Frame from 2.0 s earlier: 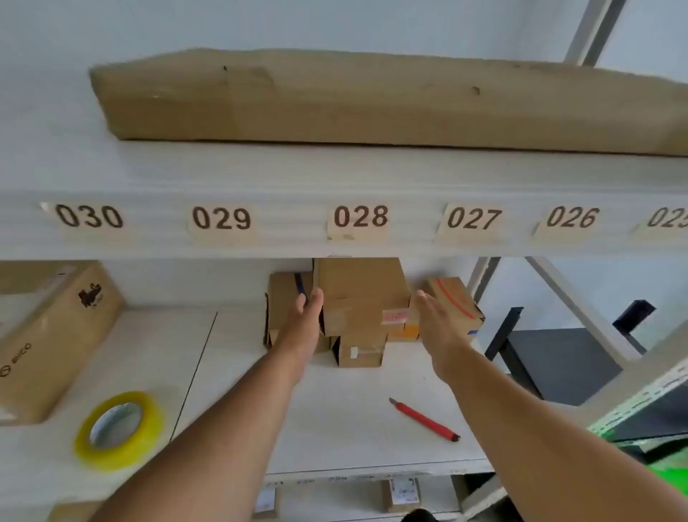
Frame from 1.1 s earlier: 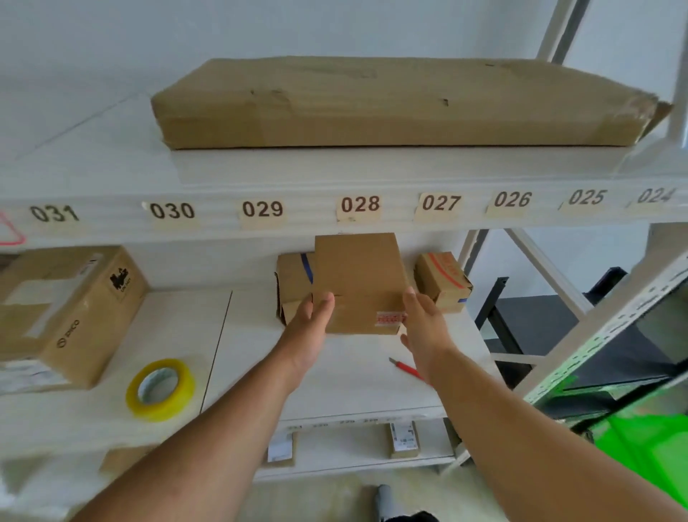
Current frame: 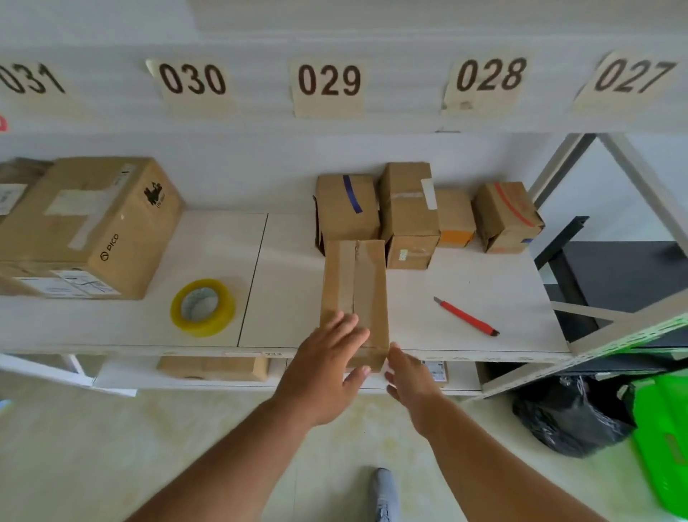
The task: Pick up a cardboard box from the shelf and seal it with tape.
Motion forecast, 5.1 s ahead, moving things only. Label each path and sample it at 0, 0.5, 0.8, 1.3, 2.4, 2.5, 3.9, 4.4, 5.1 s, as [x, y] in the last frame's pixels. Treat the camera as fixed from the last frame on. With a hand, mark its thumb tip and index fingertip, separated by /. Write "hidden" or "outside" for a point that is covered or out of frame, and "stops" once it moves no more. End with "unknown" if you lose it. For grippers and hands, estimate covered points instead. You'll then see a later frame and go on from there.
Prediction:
yellow roll of packing tape: [202, 307] [202, 307] [202, 307] [202, 307] [202, 307] [202, 307] [214, 283] [212, 297] [273, 299]
left hand: [368, 361]/[367, 323] [354, 305]/[326, 272] [353, 304]/[322, 269] [360, 269]/[328, 246] [352, 293]/[323, 265] [353, 294]/[323, 264] [221, 292]/[223, 294] [215, 295]/[233, 294] [270, 265]/[269, 265]
right hand: [393, 344]/[378, 356] [367, 313]/[378, 280] [361, 304]/[379, 278] [365, 266]/[386, 247] [365, 294]/[378, 271] [365, 296]/[376, 274] [373, 276]/[390, 242] [208, 295]/[216, 312] [273, 296]/[293, 327]

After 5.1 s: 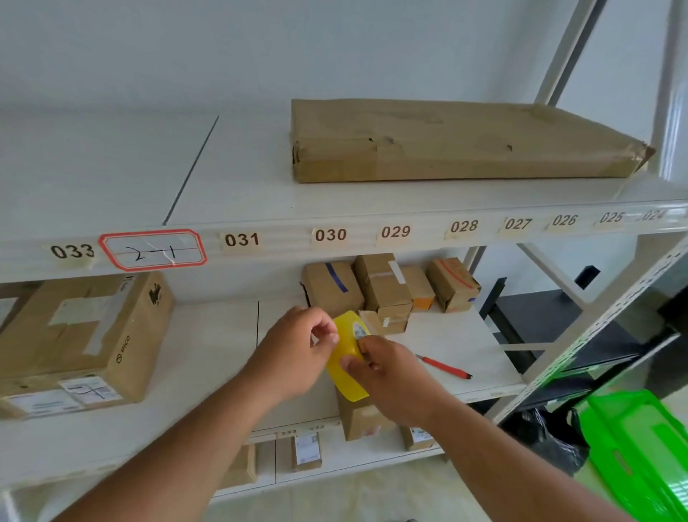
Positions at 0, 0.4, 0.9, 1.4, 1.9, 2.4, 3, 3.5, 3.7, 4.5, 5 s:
yellow roll of packing tape: [349, 355] [355, 375] [375, 413] [381, 423] [384, 425] [422, 476] [407, 447] [402, 446] [401, 446] [397, 447] [400, 454]
left hand: [335, 334]/[336, 334] [343, 318]/[343, 326] [347, 319]/[351, 306] [382, 358]/[353, 326] [354, 326]/[367, 337] [363, 272]/[366, 284] [353, 293]/[357, 297] [351, 294]/[354, 298] [351, 295]/[355, 299] [349, 306]/[350, 310] [359, 308]/[358, 314]
right hand: [344, 355]/[366, 373] [339, 350]/[347, 357] [373, 352]/[360, 356] [375, 354]/[357, 368] [383, 379]/[384, 359] [407, 423]/[404, 436] [401, 418]/[390, 420] [395, 410]/[390, 418] [395, 410]/[390, 420] stops

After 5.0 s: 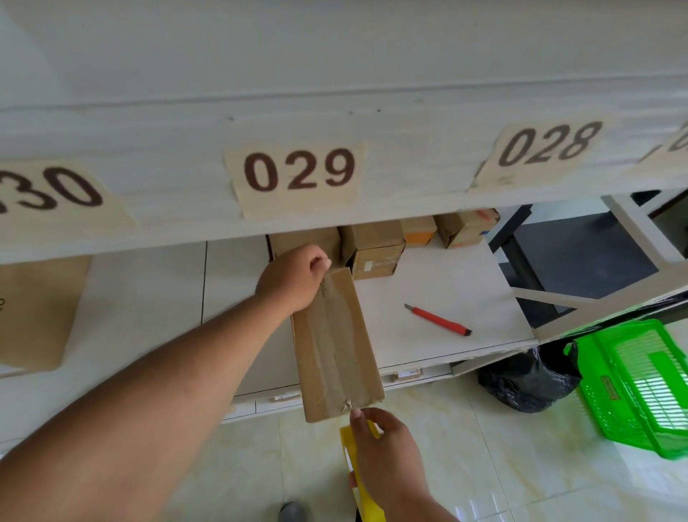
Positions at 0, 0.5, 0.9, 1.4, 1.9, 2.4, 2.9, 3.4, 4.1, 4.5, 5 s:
yellow roll of packing tape: [363, 476] [362, 454] [353, 435] [356, 434] [347, 432] [350, 439] [346, 451] [345, 447] [343, 443] [344, 445] [340, 450]
red utility knife: [439, 320] [439, 320] [439, 320] [439, 320] [431, 315] [424, 322] [372, 396] [359, 377] [366, 383] [362, 381] [358, 385]
left hand: [325, 258]/[325, 265] [348, 389]/[344, 348] [333, 387]/[344, 341] [361, 395]/[347, 381] [342, 388]/[345, 385] [342, 393]/[339, 386] [335, 395]/[332, 396] [340, 393]/[335, 391] [334, 384]/[338, 387] [333, 383]/[337, 393] [333, 389]/[335, 396]
right hand: [358, 404]/[352, 412] [353, 390]/[370, 389] [352, 393]/[357, 391] [360, 408]/[340, 413] [435, 330]/[440, 320] [430, 332]/[434, 338] [392, 400]/[386, 392] [394, 392]/[358, 361] [380, 386]/[372, 388] [407, 398]/[380, 380] [402, 404]/[373, 383]

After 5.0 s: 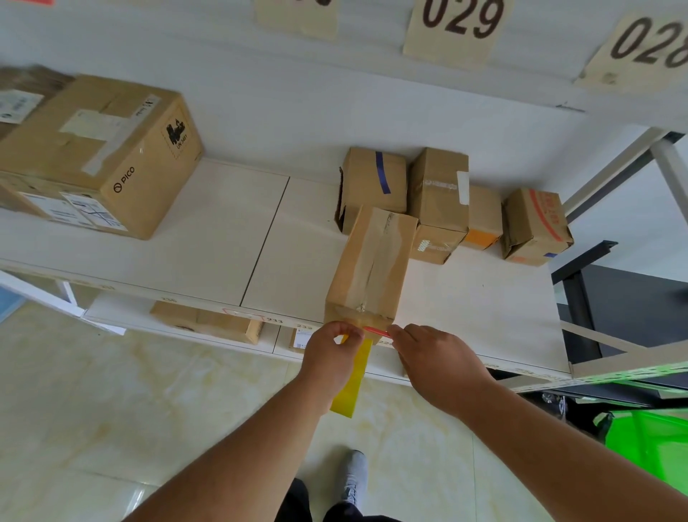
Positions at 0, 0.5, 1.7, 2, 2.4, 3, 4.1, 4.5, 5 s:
yellow roll of packing tape: [350, 377] [351, 376] [332, 379] [321, 372] [336, 332] [229, 377] [200, 419] [180, 430] [181, 427]
red utility knife: [383, 334] [384, 334] [438, 320] stops
left hand: [361, 325]/[361, 332] [362, 325]/[362, 329] [344, 331]/[345, 334] [324, 313]/[330, 315] [324, 274]/[328, 261] [234, 261]/[246, 253] [155, 308]/[208, 252] [184, 310]/[217, 258] [197, 305]/[198, 323]
right hand: [417, 365]/[397, 336] [432, 377]/[405, 345] [355, 304]/[371, 278] [351, 328]/[368, 276] [326, 306]/[357, 263] [239, 301]/[221, 268] [221, 326]/[201, 309] [202, 330]/[171, 324] [201, 334]/[169, 327]

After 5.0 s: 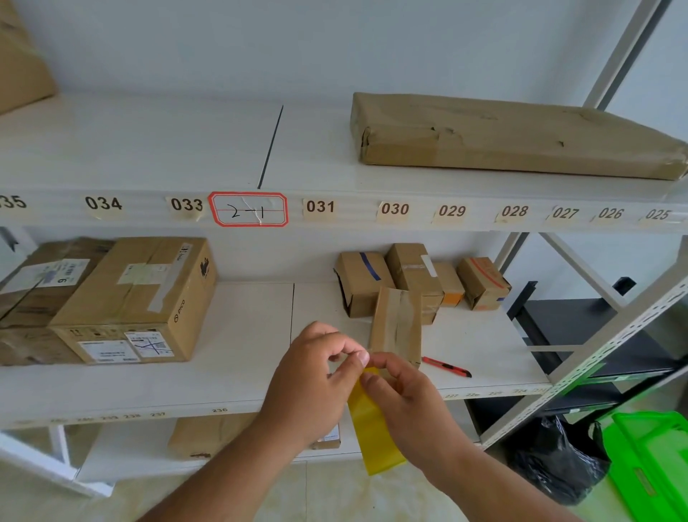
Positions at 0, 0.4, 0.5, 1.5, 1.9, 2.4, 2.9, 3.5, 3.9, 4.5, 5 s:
yellow roll of packing tape: [375, 420] [360, 412] [354, 411] [324, 390] [263, 346] [251, 353] stops
left hand: [361, 351]/[365, 360] [353, 355]/[360, 366] [341, 351]/[345, 352] [313, 350]/[320, 383] [277, 348]/[266, 356] [277, 356]/[270, 359] [391, 340]/[379, 341] [384, 344]/[373, 352] [383, 344]/[373, 352] [378, 342]/[373, 355] [373, 340]/[367, 354]
right hand: [362, 369]/[352, 366] [353, 383]/[355, 355] [355, 392]/[357, 358] [335, 349]/[320, 376] [370, 364]/[374, 388] [430, 361]/[430, 376] [419, 356]/[409, 366] [397, 348]/[391, 329] [388, 309]/[404, 292] [393, 317]/[403, 295] [411, 378]/[379, 367]

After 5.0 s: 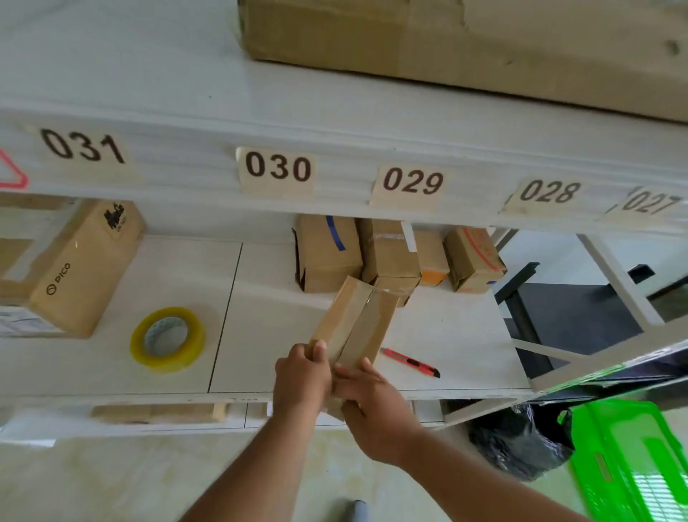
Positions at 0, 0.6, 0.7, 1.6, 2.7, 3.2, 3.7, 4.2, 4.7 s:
oblong brown cardboard box: [353, 339] [353, 337] [354, 337] [350, 344] [350, 344] [407, 381] outside outside outside
left hand: [315, 337]/[309, 351] [309, 334]/[313, 354] [310, 336]/[312, 354] [311, 337]/[315, 358] [311, 341]/[313, 336] [378, 390]/[372, 369] outside/[593, 496] outside outside
right hand: [352, 402]/[310, 383] [343, 393]/[327, 371] [341, 386]/[327, 360] [341, 285]/[365, 284] [371, 380]/[354, 368] [447, 430]/[430, 398] outside outside outside

